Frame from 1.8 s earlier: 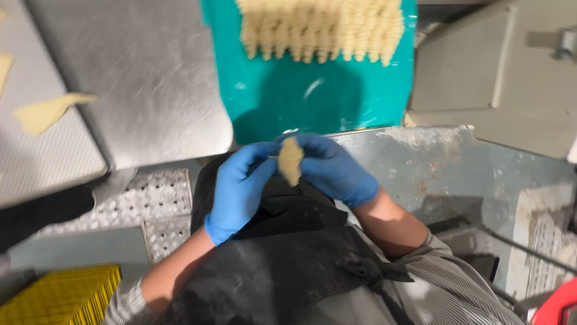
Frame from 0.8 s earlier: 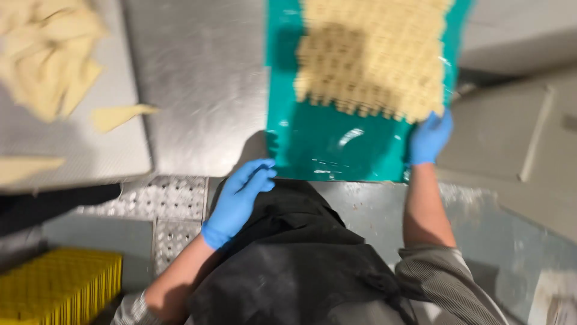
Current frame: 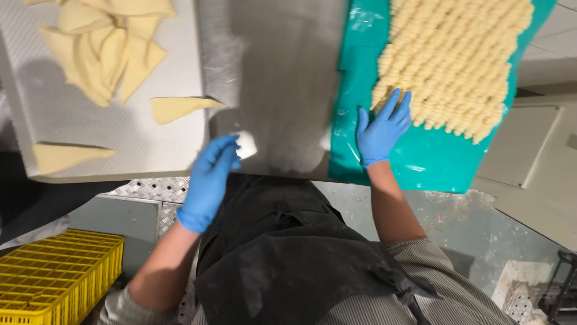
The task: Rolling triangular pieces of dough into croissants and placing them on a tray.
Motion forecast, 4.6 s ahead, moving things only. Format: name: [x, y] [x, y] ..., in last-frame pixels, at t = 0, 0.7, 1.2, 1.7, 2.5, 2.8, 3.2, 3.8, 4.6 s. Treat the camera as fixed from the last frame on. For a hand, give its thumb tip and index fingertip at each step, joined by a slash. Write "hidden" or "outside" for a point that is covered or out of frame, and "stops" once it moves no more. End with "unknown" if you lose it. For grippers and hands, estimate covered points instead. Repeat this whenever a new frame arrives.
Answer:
triangular croissant dough piece: [179, 108] [225, 114] [275, 136] [274, 109] [272, 113] [276, 116] [277, 113] [283, 121] [285, 97]
left hand: [230, 148]/[233, 136] [224, 122]/[223, 113] [239, 146]/[231, 131] [282, 175]/[283, 140] [269, 164]/[271, 146] [266, 153]/[270, 148] [265, 163]/[274, 150] [273, 164]/[281, 143] [248, 155]/[239, 127]
right hand: [360, 107]/[394, 94] [288, 138]/[275, 143] [275, 120]/[274, 118] [270, 96]/[269, 96] [279, 132]/[281, 121] [282, 156]/[280, 147] [285, 161]/[282, 149] [283, 166]/[285, 141] [278, 124]/[275, 105]

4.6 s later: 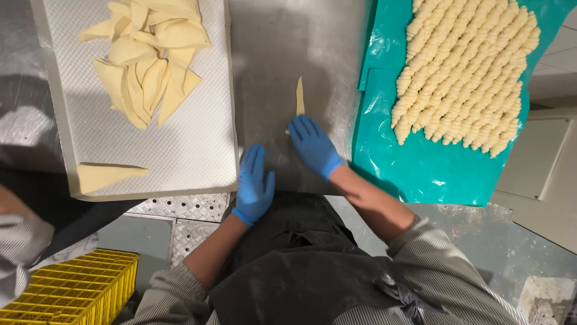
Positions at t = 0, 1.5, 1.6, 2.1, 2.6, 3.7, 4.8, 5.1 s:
triangular croissant dough piece: [300, 117] [335, 182] [350, 184] [453, 193] [491, 198] [515, 193] [495, 194] [487, 191]
left hand: [271, 175]/[261, 150] [292, 183]/[300, 169] [297, 183]/[304, 170] [364, 188]/[368, 180] [404, 193]/[406, 185] [425, 189]/[427, 181] [407, 190]/[411, 181] [403, 185]/[408, 177]
right hand: [295, 143]/[291, 126] [341, 192]/[329, 160] [347, 197]/[335, 164] [412, 205]/[391, 174] [437, 203]/[417, 177] [443, 198]/[437, 171] [445, 193]/[424, 170] [440, 188]/[424, 167]

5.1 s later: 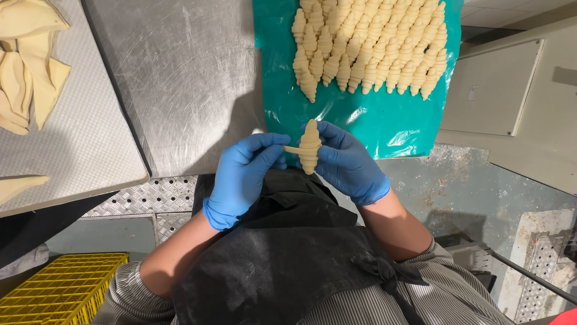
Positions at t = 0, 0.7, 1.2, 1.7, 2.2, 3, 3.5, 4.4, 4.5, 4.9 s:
triangular croissant dough piece: [309, 147] [334, 98] [311, 94] [284, 89] stops
triangular croissant dough piece: hidden hidden hidden hidden hidden [76, 139] outside [151, 140] stops
triangular croissant dough piece: hidden hidden hidden hidden hidden [24, 144] outside [71, 147] [72, 151] [68, 152]
flat dough triangle: hidden hidden hidden hidden hidden [138, 109] [18, 92] outside stops
left hand: [279, 152]/[286, 141] [320, 113]/[322, 81] [302, 119]/[314, 86] [62, 92]/[15, 76] [45, 52]/[42, 56] [50, 152]/[60, 137] outside [140, 162]/[150, 141] [146, 162]/[156, 145] [151, 169]/[150, 145]
right hand: [322, 149]/[308, 127] [337, 105]/[339, 94] [314, 116]/[327, 88] [276, 124]/[281, 97] [236, 149]/[236, 127] [146, 142]/[140, 122] [79, 100]/[78, 101] [173, 157]/[168, 139] [165, 163]/[160, 139] [175, 157]/[167, 144]

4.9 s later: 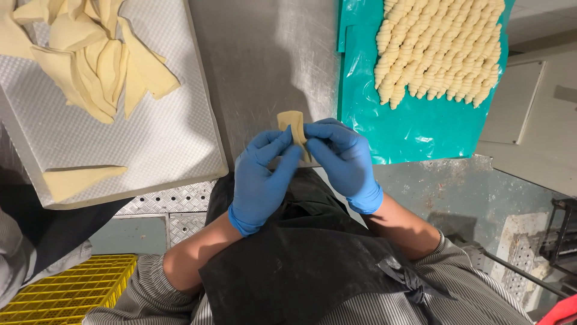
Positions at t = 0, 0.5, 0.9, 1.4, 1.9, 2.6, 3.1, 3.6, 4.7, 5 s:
triangular croissant dough piece: [290, 128] [281, 126] [249, 101] [274, 115] [279, 128] [272, 116] [271, 100] [264, 96] [276, 109] [273, 106]
triangular croissant dough piece: [298, 130] [283, 127] [308, 57] [307, 33] stops
left hand: [300, 153]/[296, 131] [282, 145]/[282, 129] [230, 120]/[236, 118] [262, 135]/[267, 127] [279, 159]/[280, 141] [293, 174]/[293, 138] [292, 175]/[294, 139] [289, 170]/[284, 132] [275, 155]/[281, 144] [275, 150]/[279, 142]
right hand: [309, 145]/[304, 132] [301, 135]/[297, 126] [343, 45]/[340, 41] [283, 95]/[268, 106] [277, 125]/[276, 121] [270, 117]/[270, 109] [261, 57]/[259, 52] unknown

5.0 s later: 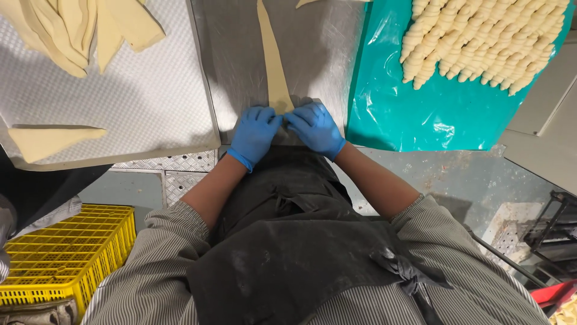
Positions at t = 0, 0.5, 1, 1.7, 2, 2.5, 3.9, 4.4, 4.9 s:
triangular croissant dough piece: [276, 75] [278, 81] [278, 82] [274, 69] [278, 69] [273, 70] [365, 166] [434, 189] [465, 192]
left hand: [276, 127]/[280, 118] [271, 148]/[282, 126] [273, 136]/[282, 121] [270, 119]/[276, 106] [272, 129]/[278, 103] [245, 136]/[227, 110] [314, 171]/[318, 157] [391, 186]/[394, 172] [414, 195]/[419, 179]
right hand: [291, 127]/[288, 118] [290, 147]/[289, 120] [291, 133]/[286, 123] [290, 118]/[284, 107] [285, 133]/[285, 106] [266, 121]/[267, 89] [370, 179]/[357, 144] [435, 196]/[415, 164] [474, 201]/[444, 169]

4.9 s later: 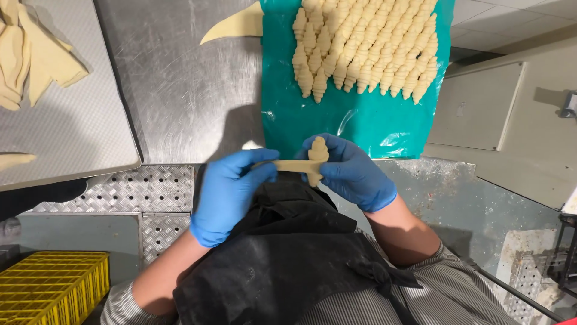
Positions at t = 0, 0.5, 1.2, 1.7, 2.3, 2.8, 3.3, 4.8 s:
triangular croissant dough piece: [316, 162] [326, 170] [333, 172] [342, 88] [352, 75] stops
triangular croissant dough piece: [239, 24] [239, 24] [239, 24] [239, 24] [259, 20] [240, 18] [241, 111] [241, 79]
left hand: [269, 169]/[276, 155] [281, 169]/[287, 156] [307, 169]/[309, 153] [278, 155]/[277, 135] [247, 22]/[252, 34] [232, 14]/[228, 5] [242, 138]/[236, 123] [257, 169]/[261, 133]
right hand: [324, 170]/[306, 146] [327, 177]/[308, 152] [334, 180]/[314, 155] [339, 93]/[342, 86] [370, 131]/[376, 123] [357, 146]/[360, 137] [250, 102]/[245, 100] [241, 29]/[245, 27]

